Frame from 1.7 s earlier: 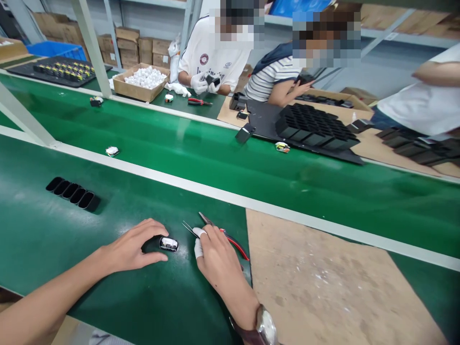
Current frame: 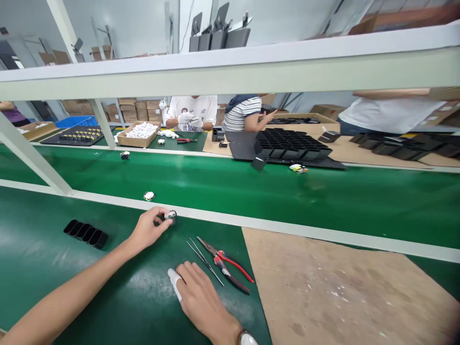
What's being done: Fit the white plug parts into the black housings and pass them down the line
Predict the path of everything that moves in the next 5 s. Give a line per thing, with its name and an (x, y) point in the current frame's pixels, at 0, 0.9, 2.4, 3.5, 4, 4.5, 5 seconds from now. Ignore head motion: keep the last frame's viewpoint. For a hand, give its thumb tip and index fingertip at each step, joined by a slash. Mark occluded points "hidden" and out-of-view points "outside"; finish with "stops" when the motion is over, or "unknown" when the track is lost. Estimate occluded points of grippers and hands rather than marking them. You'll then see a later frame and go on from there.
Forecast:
black housing with white insert: (169, 217) (283, 212) stops
black housing: (98, 240) (98, 240) (152, 250) (154, 264) stops
white plug part: (149, 196) (179, 244) (164, 259) (155, 253) (151, 256) (150, 253) (154, 254)
left hand: (171, 220)/(169, 215) (179, 243)/(179, 220) (157, 262)/(158, 240) (155, 278)/(162, 254) (159, 270)/(164, 252) (160, 271)/(167, 253) (161, 273)/(169, 253)
right hand: (183, 280)/(172, 274) (181, 278)/(178, 277) (176, 273)/(173, 247) (179, 278)/(172, 257) (176, 281)/(169, 258) (174, 279)/(168, 255) (175, 277)/(168, 253)

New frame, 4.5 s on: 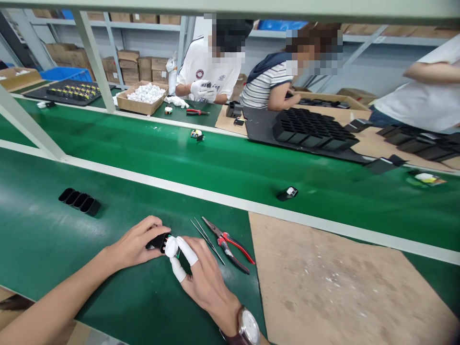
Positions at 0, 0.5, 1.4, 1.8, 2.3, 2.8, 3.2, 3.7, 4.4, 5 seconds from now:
black housing: (160, 242) (161, 242) (163, 247) (163, 241) (164, 239) (166, 245) (167, 248) (169, 247) (162, 247) (162, 247)
metal tweezers: (208, 241) (208, 241) (208, 241) (206, 237) (196, 249) (197, 250) (194, 252) (196, 251) (197, 241) (197, 241)
left hand: (163, 247)/(172, 230) (164, 248)/(174, 230) (166, 252)/(176, 238) (164, 247)/(173, 236) (168, 244)/(171, 235) (170, 251)/(174, 240) (172, 256)/(177, 244) (170, 253)/(176, 241) (168, 252)/(174, 242) (169, 252)/(173, 244)
right hand: (179, 256)/(176, 236) (179, 254)/(175, 233) (171, 259)/(170, 251) (201, 239)/(196, 225) (194, 250)/(184, 246) (193, 253)/(181, 245) (192, 255)/(180, 255) (194, 256)/(182, 255) (183, 252)/(176, 241) (179, 254)/(176, 243)

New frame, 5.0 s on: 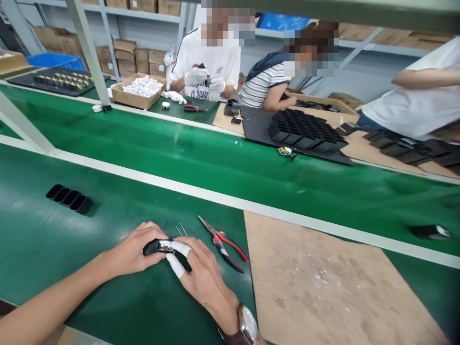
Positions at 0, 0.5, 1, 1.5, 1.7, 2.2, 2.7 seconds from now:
black housing: (157, 247) (160, 246) (165, 240) (153, 215) (153, 216) (161, 213) (167, 163)
white plug part: (164, 246) (167, 244) hidden hidden hidden (160, 209) (168, 160)
left hand: (164, 252)/(168, 243) (163, 254)/(168, 240) (162, 240)/(164, 236) (149, 210)/(150, 211) (150, 211)/(151, 212) (160, 216)/(157, 205) (171, 167)/(163, 156)
right hand: (174, 253)/(172, 242) (183, 247)/(182, 233) (198, 244)/(188, 236) (199, 242)/(187, 233) (203, 241)/(190, 230) (164, 265)/(162, 263) (164, 265)/(165, 261)

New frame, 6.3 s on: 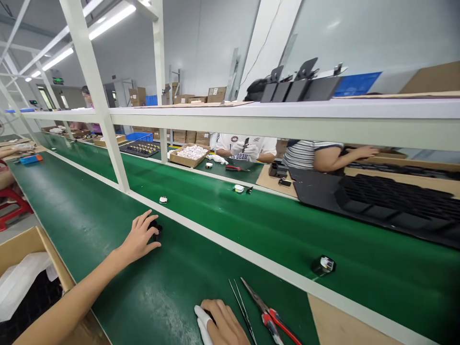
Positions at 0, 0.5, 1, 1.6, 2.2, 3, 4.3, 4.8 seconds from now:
black housing: (155, 231) (182, 262) (181, 265) (184, 269) (178, 274) (181, 278) (185, 290) (191, 292)
white plug part: (163, 199) (163, 199) (187, 207) (216, 303) (205, 294) (206, 292) (218, 284) (211, 279)
left hand: (159, 240)/(157, 235) (186, 260)/(181, 253) (193, 211)/(192, 204) (196, 304)/(210, 267) (187, 287)/(198, 260) (185, 285)/(199, 261) (187, 304)/(200, 284) (191, 295)/(209, 279)

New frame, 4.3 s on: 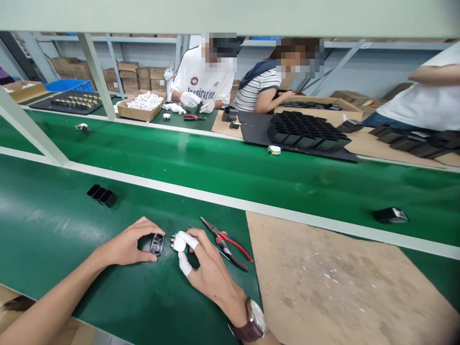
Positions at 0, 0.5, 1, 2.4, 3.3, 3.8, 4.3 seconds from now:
white plug part: (178, 242) (170, 247) (170, 246) (163, 242) (170, 247) stops
metal tweezers: (209, 242) (209, 242) (209, 242) (203, 240) (189, 249) (189, 252) (189, 253)
left hand: (157, 257)/(167, 237) (160, 249)/(174, 231) (160, 252)/(175, 234) (162, 256)/(171, 233) (170, 264)/(173, 238) (169, 263)/(175, 238) (168, 261)/(177, 236)
right hand: (186, 251)/(177, 234) (182, 257)/(176, 238) (181, 256)/(177, 233) (205, 243)/(195, 231) (193, 255)/(186, 261) (192, 258)/(186, 268) (189, 260)/(185, 271)

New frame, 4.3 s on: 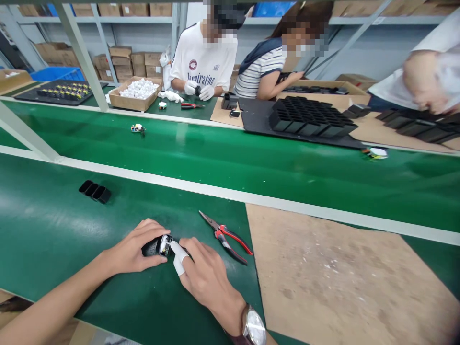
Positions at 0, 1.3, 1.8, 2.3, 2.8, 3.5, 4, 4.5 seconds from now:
metal tweezers: (185, 249) (191, 238) (191, 238) (188, 235) (187, 243) (188, 247) (195, 237) (193, 238)
left hand: (165, 258)/(173, 232) (161, 251)/(170, 230) (161, 252)/(169, 231) (160, 252)/(168, 233) (162, 245)/(165, 233) (162, 249)/(168, 237) (160, 247)/(167, 239) (161, 252)/(169, 241)
right hand: (186, 256)/(182, 267) (176, 255)/(164, 246) (174, 256)/(161, 244) (194, 238)/(186, 227) (188, 249)/(179, 248) (186, 251)/(181, 258) (196, 240)/(189, 240) (173, 255)/(163, 243)

